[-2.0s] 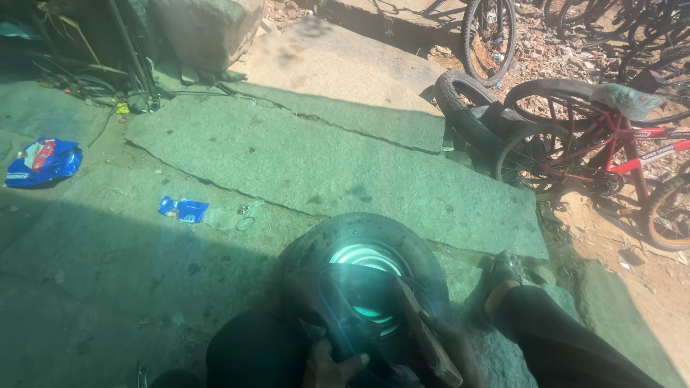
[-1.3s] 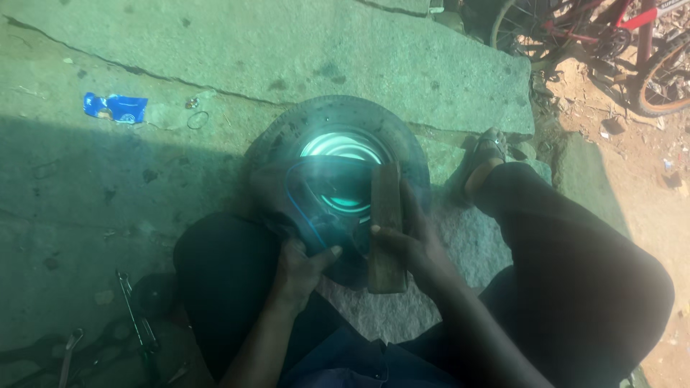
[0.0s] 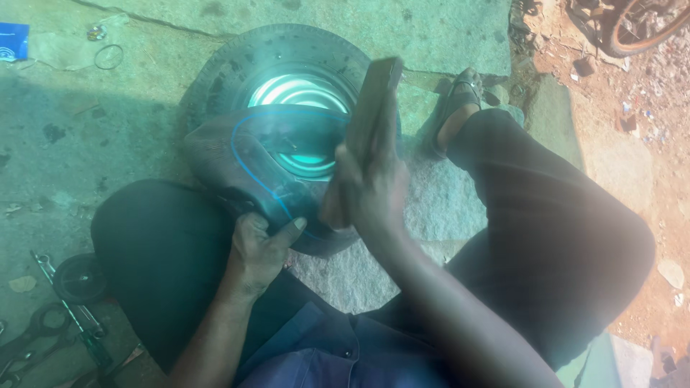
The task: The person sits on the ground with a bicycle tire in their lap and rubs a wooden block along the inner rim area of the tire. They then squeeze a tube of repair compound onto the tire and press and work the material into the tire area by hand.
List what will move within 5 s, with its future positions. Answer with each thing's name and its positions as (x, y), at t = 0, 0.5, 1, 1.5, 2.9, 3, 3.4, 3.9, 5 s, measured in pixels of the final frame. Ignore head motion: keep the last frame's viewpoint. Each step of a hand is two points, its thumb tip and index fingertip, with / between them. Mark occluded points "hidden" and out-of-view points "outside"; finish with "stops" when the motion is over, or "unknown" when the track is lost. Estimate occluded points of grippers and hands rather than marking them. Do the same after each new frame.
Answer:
wooden sanding block: (364, 140) (310, 248) (321, 196) (351, 139) (309, 263) (333, 170) (337, 169) (368, 136) (341, 158)
black inner tube with blue stripe: (270, 162) (273, 164) (276, 161) (275, 175) (275, 164) (280, 170) stops
left hand: (299, 222)/(303, 221) (289, 216)/(291, 220) (300, 235)/(311, 227) (309, 238)/(308, 246) (310, 231)/(303, 235) (318, 241)/(299, 247) (320, 245)/(303, 247) (313, 240)/(301, 240) (317, 243)/(291, 245)
right hand: (337, 161)/(389, 99) (306, 245)/(327, 162) (314, 208)/(341, 131) (340, 169)/(385, 108) (309, 237)/(328, 157) (324, 177)/(356, 101) (329, 179)/(360, 106) (349, 163)/(403, 106) (334, 171)/(367, 114)

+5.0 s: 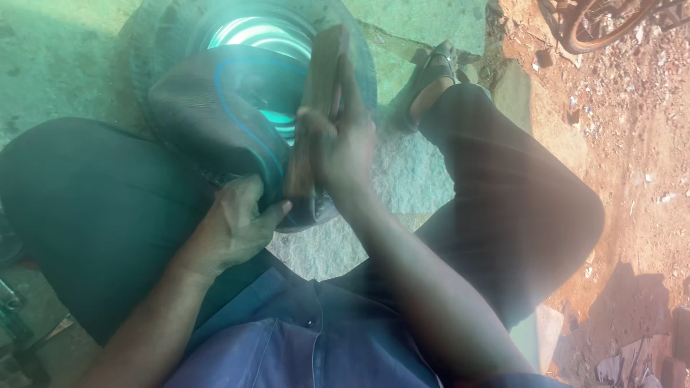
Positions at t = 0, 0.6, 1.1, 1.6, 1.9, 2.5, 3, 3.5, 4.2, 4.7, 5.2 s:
wooden sanding block: (316, 112) (296, 193) (286, 188) (316, 113) (290, 177) (351, 102) (281, 208) (292, 154) (272, 223) (295, 134) (323, 90)
black inner tube with blue stripe: (250, 123) (241, 117) (240, 109) (246, 120) (246, 112) (238, 116) (235, 106) (241, 109) (230, 103) (238, 108) (236, 112)
left hand: (283, 205)/(256, 205) (275, 181)/(273, 182) (277, 180)/(270, 172) (281, 190)/(263, 200) (293, 196)/(260, 194) (264, 175)/(272, 159) (266, 173)/(261, 176) (277, 188)/(262, 189) (259, 169)/(256, 160) (273, 188)/(275, 170) (271, 181)/(259, 176)
right hand: (309, 125)/(347, 67) (288, 193)/(314, 107) (280, 179)/(310, 99) (305, 121)/(348, 60) (282, 179)/(306, 97) (333, 117)/(386, 63) (280, 158)/(320, 78) (279, 159)/(309, 82) (274, 199)/(287, 118) (285, 136)/(319, 70) (311, 112)/(358, 52)

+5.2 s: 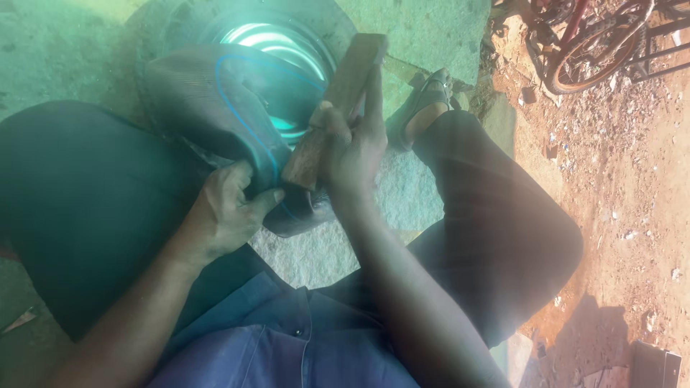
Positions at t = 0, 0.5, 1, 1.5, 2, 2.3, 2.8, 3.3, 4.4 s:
wooden sanding block: (336, 112) (337, 154) (287, 221) (320, 144) (338, 119) (328, 141) (348, 119) (309, 163) (340, 100)
left hand: (275, 192)/(263, 186) (264, 184)/(259, 185) (265, 180)/(258, 193) (272, 200)/(254, 214) (279, 189)/(271, 179) (290, 190)/(280, 161) (277, 185)/(278, 176) (274, 171)/(276, 164) (260, 187)/(265, 190)
right hand: (323, 132)/(373, 81) (324, 151)/(366, 101) (285, 213)/(310, 142) (314, 146)/(352, 101) (326, 132)/(369, 89) (323, 136)/(361, 90) (339, 125)/(385, 98) (296, 160)/(334, 94) (327, 122)/(372, 86)

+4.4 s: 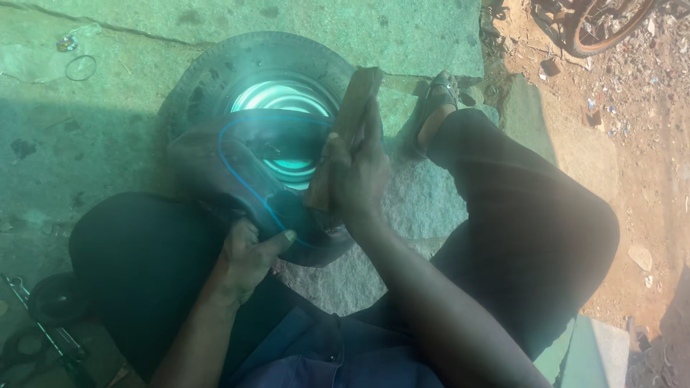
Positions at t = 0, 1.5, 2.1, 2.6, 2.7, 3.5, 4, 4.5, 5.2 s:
wooden sanding block: (343, 140) (324, 164) (326, 207) (306, 239) (321, 168) (317, 168) (349, 126) (323, 182) (338, 132)
left hand: (289, 234)/(294, 235) (298, 245)/(278, 248) (282, 236)/(280, 240) (286, 238)/(276, 239) (294, 245)/(279, 246) (298, 246)/(278, 244) (293, 239)/(282, 232) (282, 233)/(275, 221) (288, 239)/(287, 224)
right hand: (335, 163)/(370, 119) (322, 161)/(349, 116) (314, 201)/(338, 147) (295, 226)/(313, 163) (321, 160)/(350, 111) (310, 172)/(342, 119) (335, 150)/(377, 104) (313, 188)/(343, 134) (330, 142)/(371, 102)

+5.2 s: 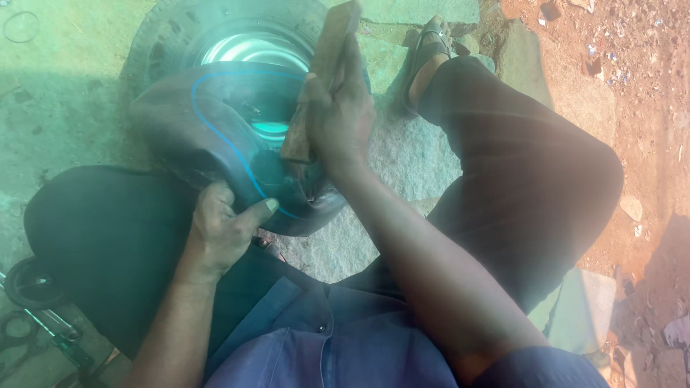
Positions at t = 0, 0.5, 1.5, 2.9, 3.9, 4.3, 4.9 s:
wooden sanding block: (320, 82) (314, 144) (295, 138) (313, 138) (284, 146) (284, 153) (313, 131)
left hand: (273, 204)/(271, 188) (263, 202)/(257, 188) (274, 212)/(277, 212) (259, 190)/(261, 199) (263, 192)/(257, 208) (270, 196)/(262, 210) (264, 195)/(262, 202)
right hand: (312, 94)/(356, 44) (301, 140)/(333, 83) (287, 137)/(315, 78) (303, 143)/(339, 79) (280, 158)/(303, 102) (280, 161)/(300, 105) (305, 136)/(343, 78)

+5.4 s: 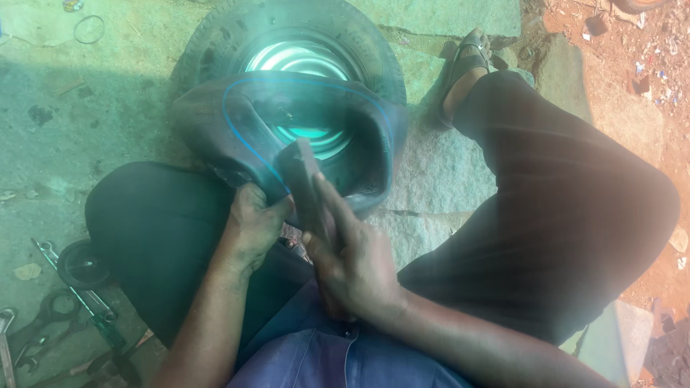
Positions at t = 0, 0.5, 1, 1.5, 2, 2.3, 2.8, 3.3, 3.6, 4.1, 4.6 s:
wooden sanding block: (317, 228) (318, 163) (340, 111) (349, 124) (316, 214) (344, 109) (323, 193) (307, 209) (329, 163) (307, 227) (315, 146)
left hand: (296, 200)/(297, 206) (300, 199)/(291, 209) (301, 199)/(294, 206) (300, 194)/(300, 194) (296, 195)/(291, 193) (299, 199)/(291, 193) (292, 194)/(284, 176) (298, 198)/(287, 186) (294, 192)/(288, 178) (295, 195)/(287, 182) (308, 209)/(292, 195)
right hand: (308, 205)/(329, 141) (311, 174)/(335, 116) (332, 123)/(371, 72) (333, 135)/(378, 80) (304, 209)/(321, 141) (328, 122)/(370, 68) (309, 187)/(332, 119) (296, 203)/(311, 135) (318, 166)/(347, 105) (305, 201)/(318, 133) (305, 140)/(329, 77)

